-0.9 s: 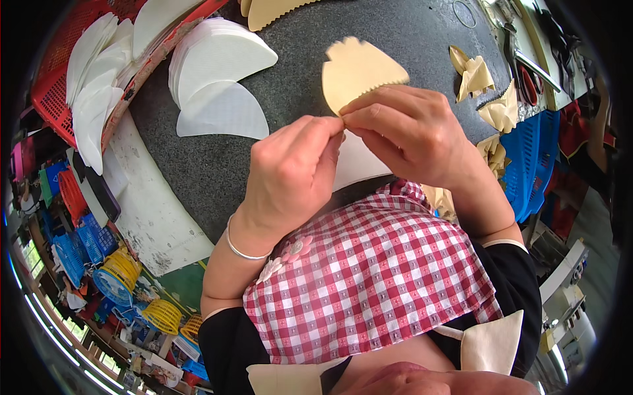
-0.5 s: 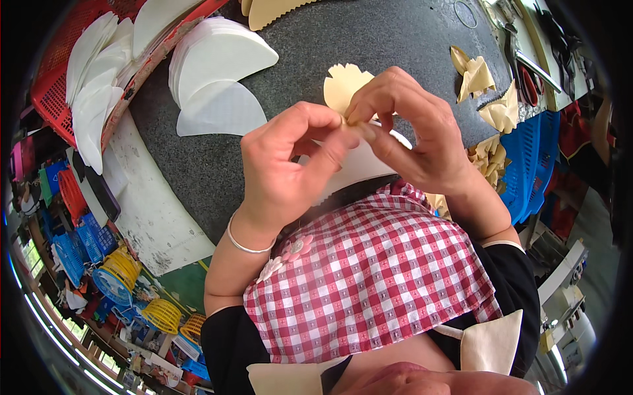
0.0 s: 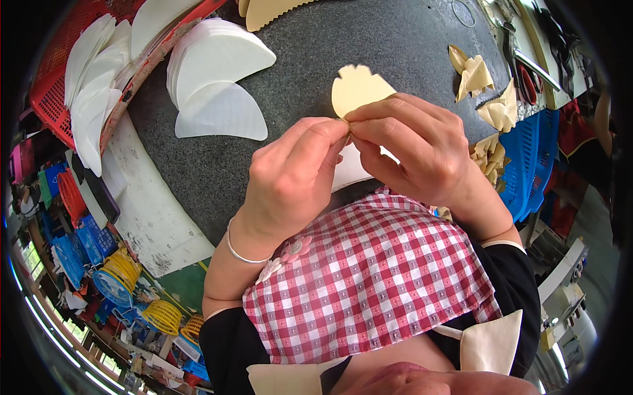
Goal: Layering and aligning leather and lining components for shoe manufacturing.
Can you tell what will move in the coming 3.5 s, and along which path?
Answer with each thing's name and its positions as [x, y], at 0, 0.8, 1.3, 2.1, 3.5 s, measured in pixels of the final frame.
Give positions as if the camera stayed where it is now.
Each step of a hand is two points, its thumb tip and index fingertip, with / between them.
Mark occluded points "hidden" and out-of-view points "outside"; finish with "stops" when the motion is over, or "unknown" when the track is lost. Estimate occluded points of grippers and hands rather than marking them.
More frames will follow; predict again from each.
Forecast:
tan backing paper: [360, 91] [462, 82] [500, 101] stops
translucent white scalloped reinforcement sheet: hidden [334, 92] [340, 101] [341, 156] [343, 177]
white curved shoe lining piece: [351, 167] [351, 167] [351, 167] [343, 166] [347, 185]
left hand: [339, 131]/[342, 125] [227, 134]/[299, 65] [377, 187]/[285, 74] [308, 181]/[289, 184] [305, 185]/[318, 184]
right hand: [364, 139]/[365, 130] [473, 56]/[454, 48] [407, 145]/[402, 125] [373, 145]/[387, 141] [365, 143]/[350, 130]

